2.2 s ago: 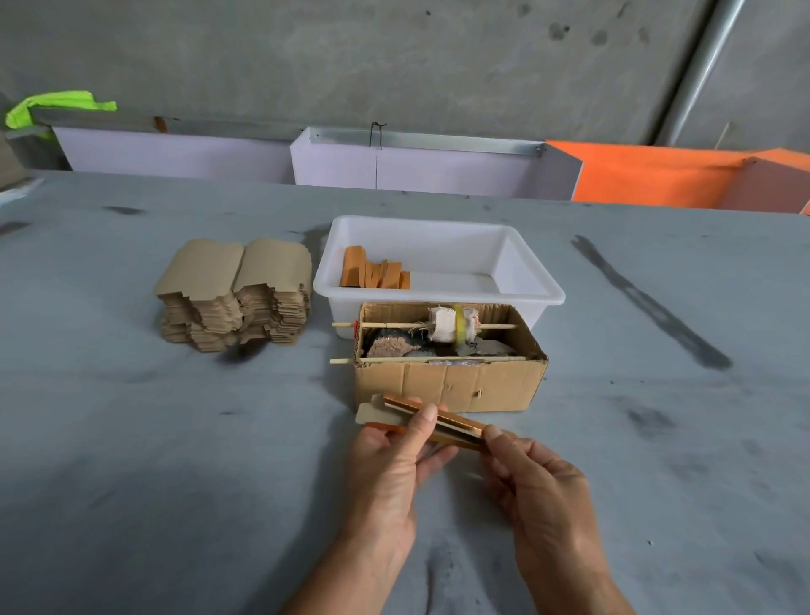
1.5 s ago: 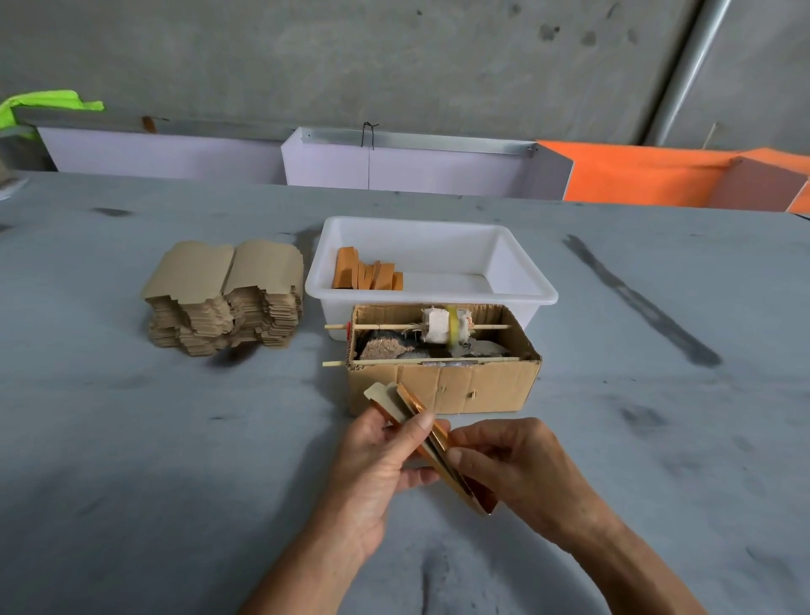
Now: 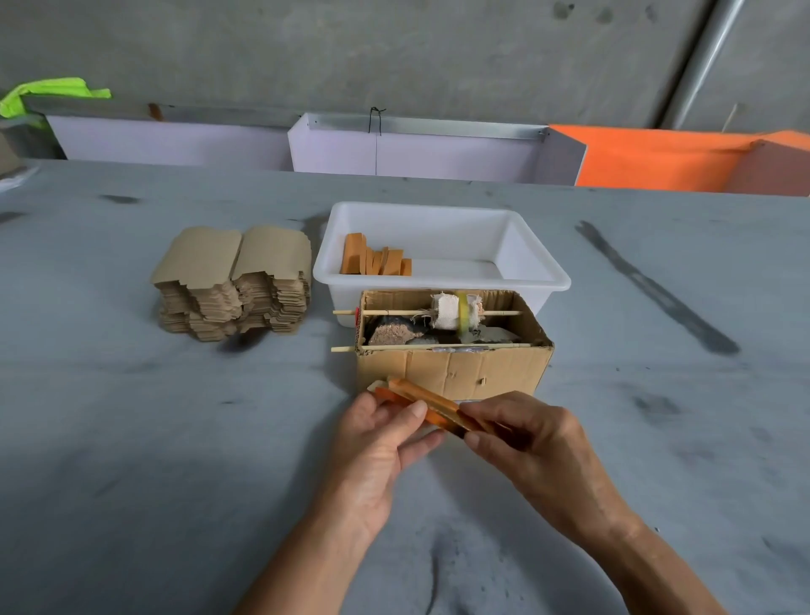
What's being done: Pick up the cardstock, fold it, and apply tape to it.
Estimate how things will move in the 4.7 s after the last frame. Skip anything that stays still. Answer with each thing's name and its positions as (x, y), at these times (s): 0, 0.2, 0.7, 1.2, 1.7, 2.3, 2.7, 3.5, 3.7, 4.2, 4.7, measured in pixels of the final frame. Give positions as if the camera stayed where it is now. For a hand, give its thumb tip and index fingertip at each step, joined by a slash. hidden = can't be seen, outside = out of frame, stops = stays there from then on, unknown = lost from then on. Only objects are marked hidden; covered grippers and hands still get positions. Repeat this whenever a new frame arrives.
gold cardstock blank: (440, 412) (441, 404) (449, 401) (456, 387) (467, 402) (454, 421) (449, 429) (436, 445) (447, 462) (457, 446) (447, 427)
left hand: (427, 405)/(422, 386) (409, 398)/(372, 362) (401, 402)/(393, 404) (406, 395)/(401, 396) (433, 399)/(413, 373) (454, 430)/(449, 432) (458, 417)/(458, 420) (456, 432)/(443, 433) (466, 448)/(460, 444) (434, 430)/(432, 425) (405, 420)/(413, 407)
right hand: (463, 434)/(453, 411) (470, 432)/(460, 405) (470, 424)/(476, 386) (500, 404)/(513, 380) (494, 404)/(489, 397) (479, 429)/(466, 407) (464, 425)/(457, 421) (487, 411)/(471, 410) (474, 410)/(476, 417) (491, 412)/(499, 427) (489, 476)/(484, 391)

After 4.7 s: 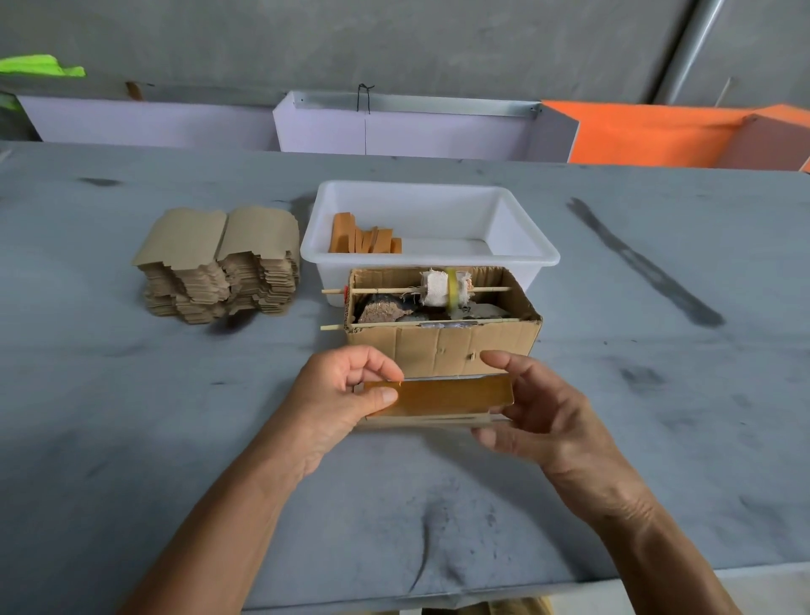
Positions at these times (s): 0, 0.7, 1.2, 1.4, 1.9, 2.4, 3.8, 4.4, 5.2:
gold cardstock blank: (437, 399) (434, 378) (437, 366) (439, 361) (440, 367) (441, 374) (418, 365) (413, 379) (400, 378)
left hand: (395, 394)/(402, 381) (397, 371)/(410, 365) (421, 379)/(418, 350) (423, 387)/(422, 345) (411, 378)/(418, 344) (413, 381)/(403, 333) (376, 347)/(394, 367) (421, 392)/(416, 395) (399, 389)/(396, 389)
right hand: (477, 444)/(472, 364) (474, 403)/(473, 371) (471, 378)/(472, 365) (473, 375)/(474, 361) (470, 382)/(482, 351) (435, 387)/(443, 377) (450, 375)/(468, 379) (443, 392)/(461, 398) (443, 375)/(447, 383)

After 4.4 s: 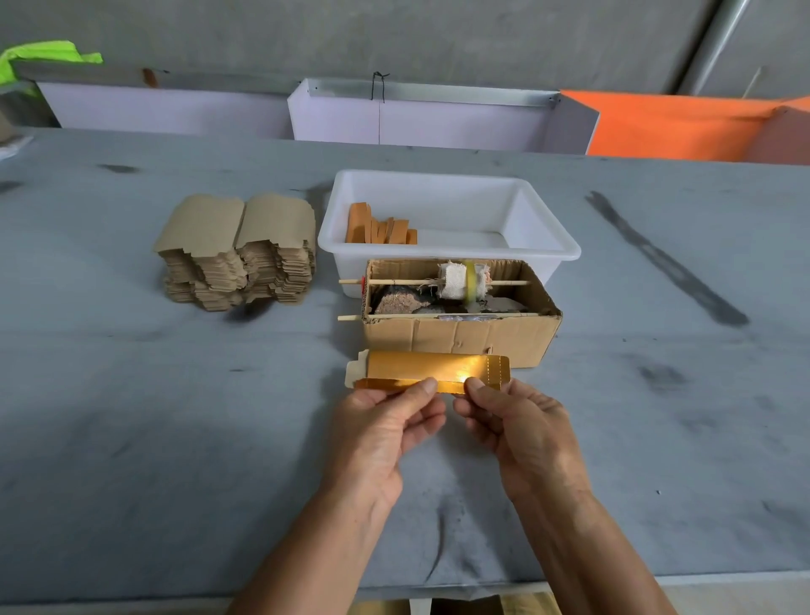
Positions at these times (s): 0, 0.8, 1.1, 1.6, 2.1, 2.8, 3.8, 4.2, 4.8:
gold cardstock blank: (430, 372) (418, 370) (405, 371) (409, 371) (431, 367) (450, 348) stops
left hand: (439, 385)/(433, 387) (416, 381)/(413, 381) (401, 381)/(397, 379) (409, 383)/(401, 384) (427, 376)/(422, 380) (448, 356)/(438, 353) (447, 353)/(436, 352) (452, 352)/(441, 349) (451, 351)/(431, 351)
right hand: (461, 386)/(479, 392) (461, 368)/(465, 376) (514, 325)/(510, 337) (489, 297)/(494, 298) (464, 312)/(487, 302) (478, 308)/(492, 297) (478, 306)/(489, 298) (464, 309)/(473, 302) (470, 332)/(476, 337)

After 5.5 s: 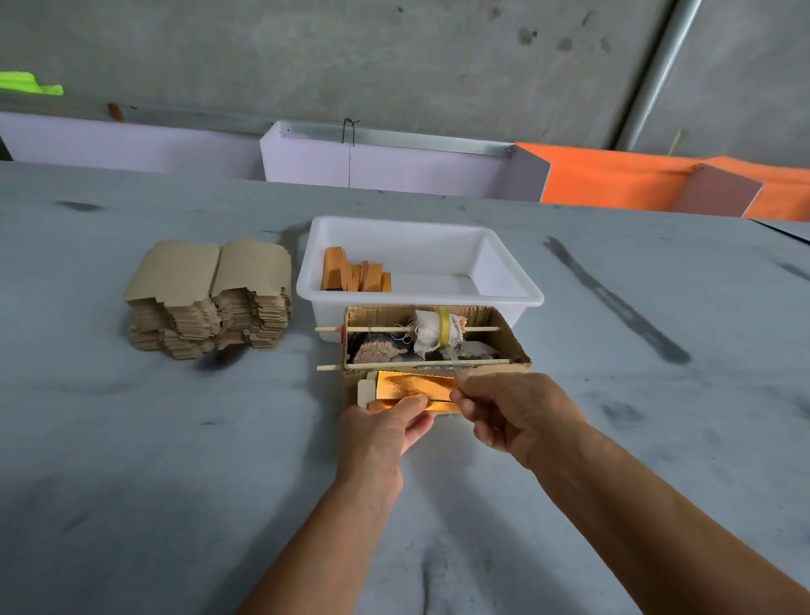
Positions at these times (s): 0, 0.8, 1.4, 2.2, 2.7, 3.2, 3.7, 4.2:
left hand: (430, 401)/(411, 401) (428, 401)/(417, 401) (429, 407)/(428, 410) (430, 412)/(430, 416) (431, 410)/(428, 412) (431, 412)/(429, 413) (428, 404)/(421, 405) (427, 396)/(410, 397)
right hand: (447, 381)/(451, 393) (463, 381)/(459, 395) (432, 419)/(431, 435) (433, 415)/(432, 436) (434, 414)/(437, 432) (431, 414)/(438, 432) (421, 417)/(428, 436) (420, 414)/(424, 436)

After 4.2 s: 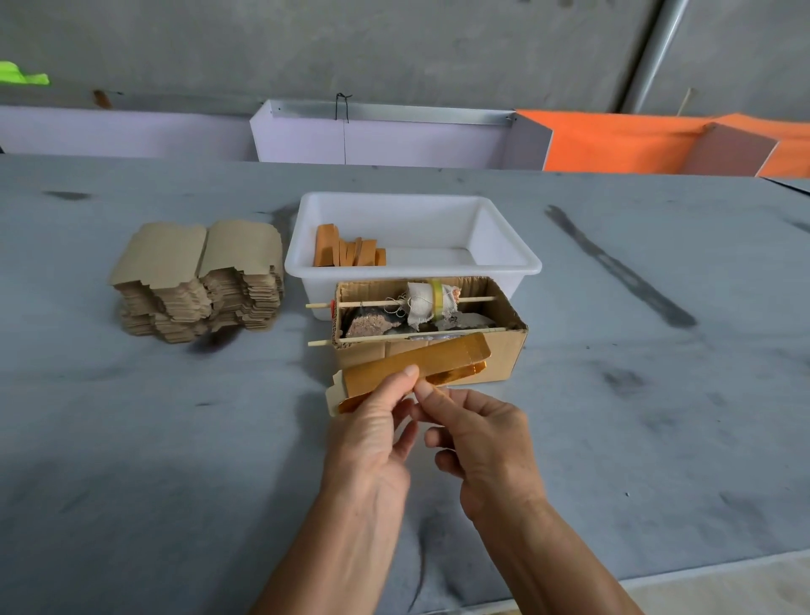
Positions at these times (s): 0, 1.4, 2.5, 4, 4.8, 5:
gold cardstock blank: (410, 370) (421, 382) (436, 389) (432, 375) (394, 243) (388, 225)
left hand: (420, 368)/(404, 371) (430, 376)/(408, 381) (436, 396)/(426, 395) (370, 367)/(370, 372) (355, 279)/(355, 285) (341, 269)/(348, 270)
right hand: (411, 385)/(416, 407) (424, 400)/(428, 417) (431, 394)/(447, 405) (482, 375)/(486, 387) (384, 262)/(391, 261) (385, 237)/(398, 235)

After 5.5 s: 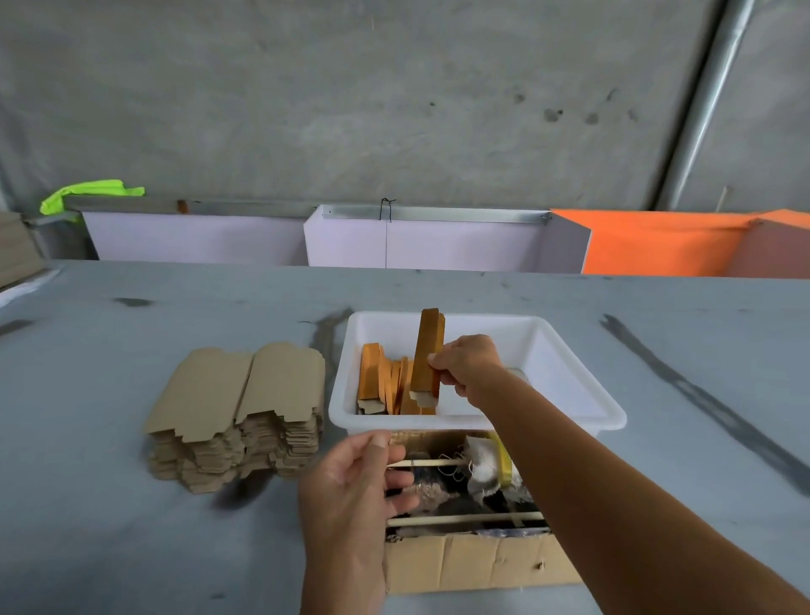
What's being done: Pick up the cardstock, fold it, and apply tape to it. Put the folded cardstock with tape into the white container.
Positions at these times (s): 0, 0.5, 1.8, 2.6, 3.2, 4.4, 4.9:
gold cardstock blank: (428, 358) (407, 374) (392, 381) stops
gold cardstock blank: (282, 380) (282, 380) (276, 379) (278, 374) (341, 331) (482, 589) outside
left hand: (379, 436)/(391, 430) (379, 438)/(392, 431) (258, 463)/(269, 448) (250, 474)/(260, 459) (270, 454)/(280, 445) (393, 581)/(399, 588) outside
right hand: (429, 353)/(435, 363) (416, 380)/(420, 379) (264, 422)/(266, 395) (295, 383)/(280, 386) (386, 336)/(371, 319) (557, 611)/(564, 614) outside

